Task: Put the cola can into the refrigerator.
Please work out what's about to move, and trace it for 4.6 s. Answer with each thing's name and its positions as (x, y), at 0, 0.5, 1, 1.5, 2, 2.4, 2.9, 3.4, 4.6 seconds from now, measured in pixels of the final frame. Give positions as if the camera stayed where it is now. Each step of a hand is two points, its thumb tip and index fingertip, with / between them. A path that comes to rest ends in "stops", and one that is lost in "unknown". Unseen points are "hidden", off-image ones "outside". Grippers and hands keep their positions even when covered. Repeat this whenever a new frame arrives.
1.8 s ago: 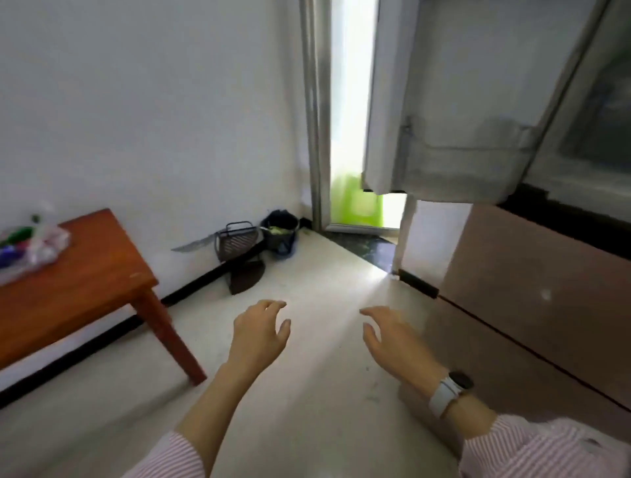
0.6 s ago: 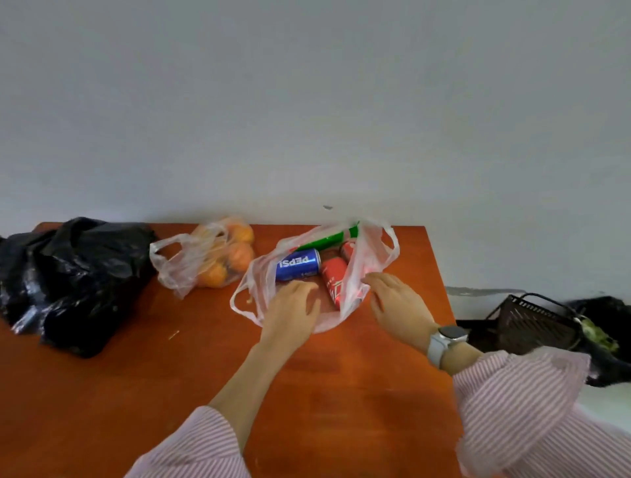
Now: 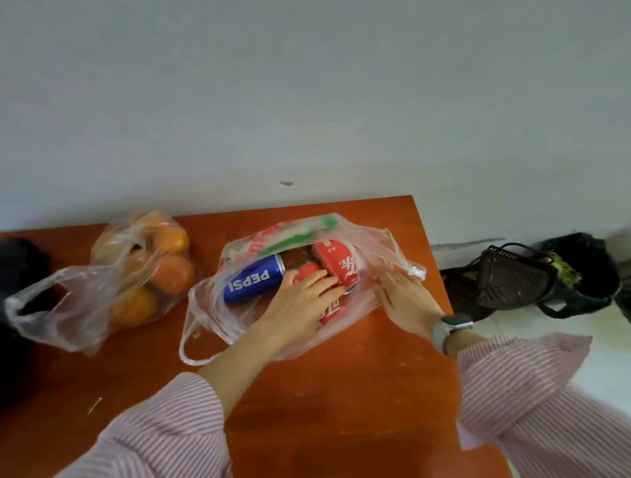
red cola can: (320, 294) (323, 285) (290, 292) (263, 301) outside hidden hidden hidden hidden
red cola can: (338, 260) (338, 260) (334, 256) (343, 302) outside hidden hidden hidden hidden
left hand: (329, 312)/(347, 279) (322, 309)/(315, 264) (305, 307)/(266, 275) (278, 309)/(239, 272) outside unknown
right hand: (372, 280)/(367, 264) (350, 282)/(351, 264) (329, 284)/(351, 241) (326, 329)/(351, 272) outside unknown

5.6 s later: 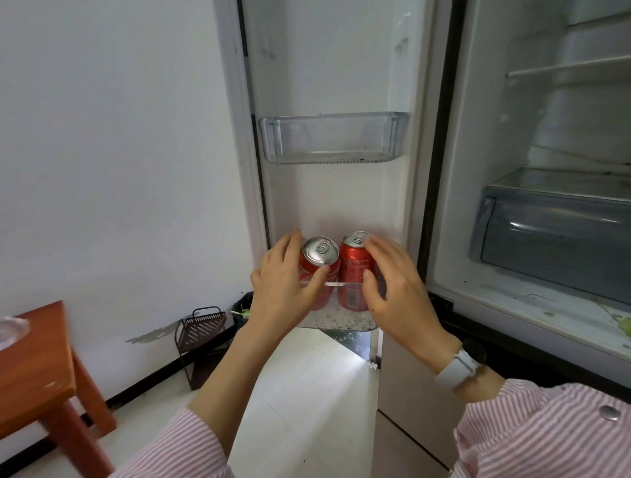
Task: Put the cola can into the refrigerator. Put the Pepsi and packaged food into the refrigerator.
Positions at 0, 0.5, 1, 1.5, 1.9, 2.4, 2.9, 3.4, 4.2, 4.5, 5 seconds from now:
red cola can: (357, 271) (344, 278) hidden hidden hidden hidden hidden hidden hidden hidden hidden
left hand: (326, 260)/(299, 225) (177, 360)/(169, 334) outside outside outside outside outside outside outside outside outside
right hand: (363, 267)/(362, 239) (220, 358)/(218, 329) outside outside outside outside outside outside outside outside outside

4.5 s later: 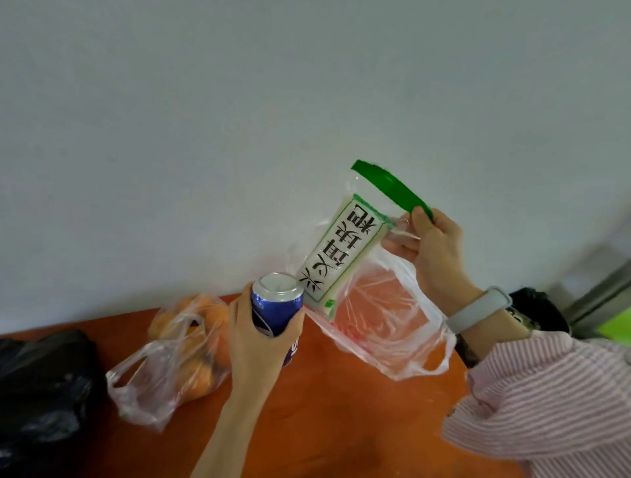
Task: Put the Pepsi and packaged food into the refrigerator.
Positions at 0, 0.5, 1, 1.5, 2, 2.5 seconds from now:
blue Pepsi can: (276, 315) (438, 444) hidden hidden hidden hidden
green and white food packet: (345, 246) outside hidden hidden hidden hidden
clear plastic bag with red print: (380, 310) (416, 324) hidden hidden hidden hidden
left hand: (302, 318)/(264, 281) (453, 427)/(447, 404) unknown
right hand: (415, 209)/(405, 217) outside/(626, 428) unknown

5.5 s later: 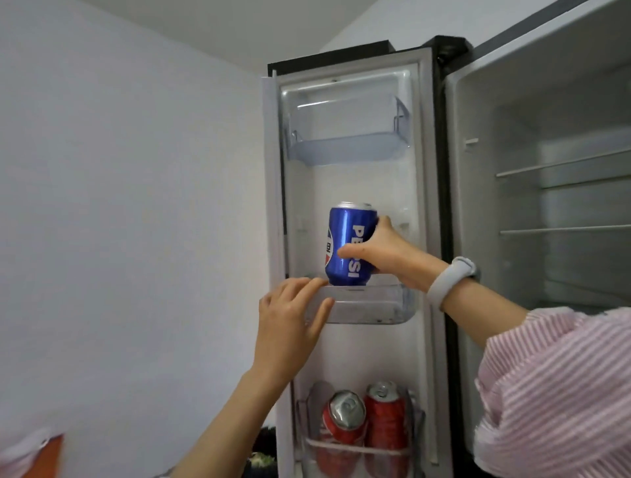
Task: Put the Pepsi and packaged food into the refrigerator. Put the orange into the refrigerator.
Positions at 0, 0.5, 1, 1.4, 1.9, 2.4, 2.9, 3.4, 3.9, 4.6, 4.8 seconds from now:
blue Pepsi can: (351, 244) (349, 261) (360, 276) (357, 274) (357, 274) hidden hidden hidden hidden hidden hidden
left hand: (331, 298)/(324, 283) (329, 301)/(318, 281) (329, 301)/(321, 279) (329, 301)/(321, 279) (254, 452)/(247, 418) outside outside outside outside outside outside
right hand: (334, 254)/(356, 230) (336, 272)/(349, 237) (371, 266)/(329, 265) (384, 264)/(329, 250) outside/(288, 444) outside outside outside outside outside outside

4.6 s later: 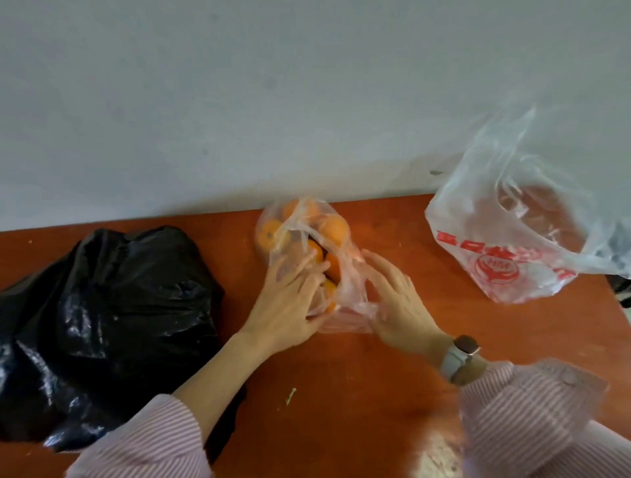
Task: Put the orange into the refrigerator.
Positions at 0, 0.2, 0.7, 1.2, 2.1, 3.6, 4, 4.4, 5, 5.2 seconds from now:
small clear bag of oranges: (311, 261) (308, 267) (310, 263) (308, 259) (308, 272) (316, 287) (316, 287) (316, 287) hidden hidden
yellowish orange: (321, 295) (321, 295) (321, 295) (321, 295) (318, 308) (310, 327) (361, 432) outside hidden hidden
deep orange fruit: (345, 264) (345, 264) (345, 264) (345, 264) (343, 279) (380, 326) (455, 474) outside hidden hidden
left hand: (332, 311)/(322, 279) (306, 326)/(304, 291) (318, 272)/(308, 242) (306, 239)/(304, 220) (325, 296)/(314, 259) (338, 349)/(300, 309) outside/(373, 418) outside unknown
right hand: (358, 307)/(353, 258) (359, 326)/(333, 293) (348, 254)/(355, 215) (340, 244)/(343, 214) (355, 284)/(348, 252) (368, 350)/(387, 297) outside/(465, 435) outside unknown

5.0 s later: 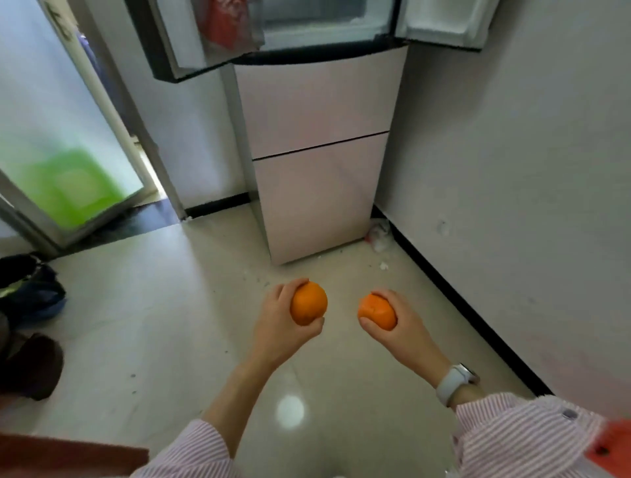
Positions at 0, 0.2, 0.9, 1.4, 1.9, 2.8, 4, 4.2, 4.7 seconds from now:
yellowish orange: (308, 303) (349, 240) (346, 27) (314, 3) outside outside outside outside outside
deep orange fruit: (377, 312) (414, 249) (393, 39) outside outside outside outside outside outside
left hand: (325, 317)/(307, 276) (367, 250)/(351, 215) (359, 32)/(348, 3) (326, 6)/outside outside outside outside outside outside
right hand: (358, 320)/(368, 290) (397, 253)/(409, 228) (383, 43)/(392, 22) outside outside outside outside outside outside

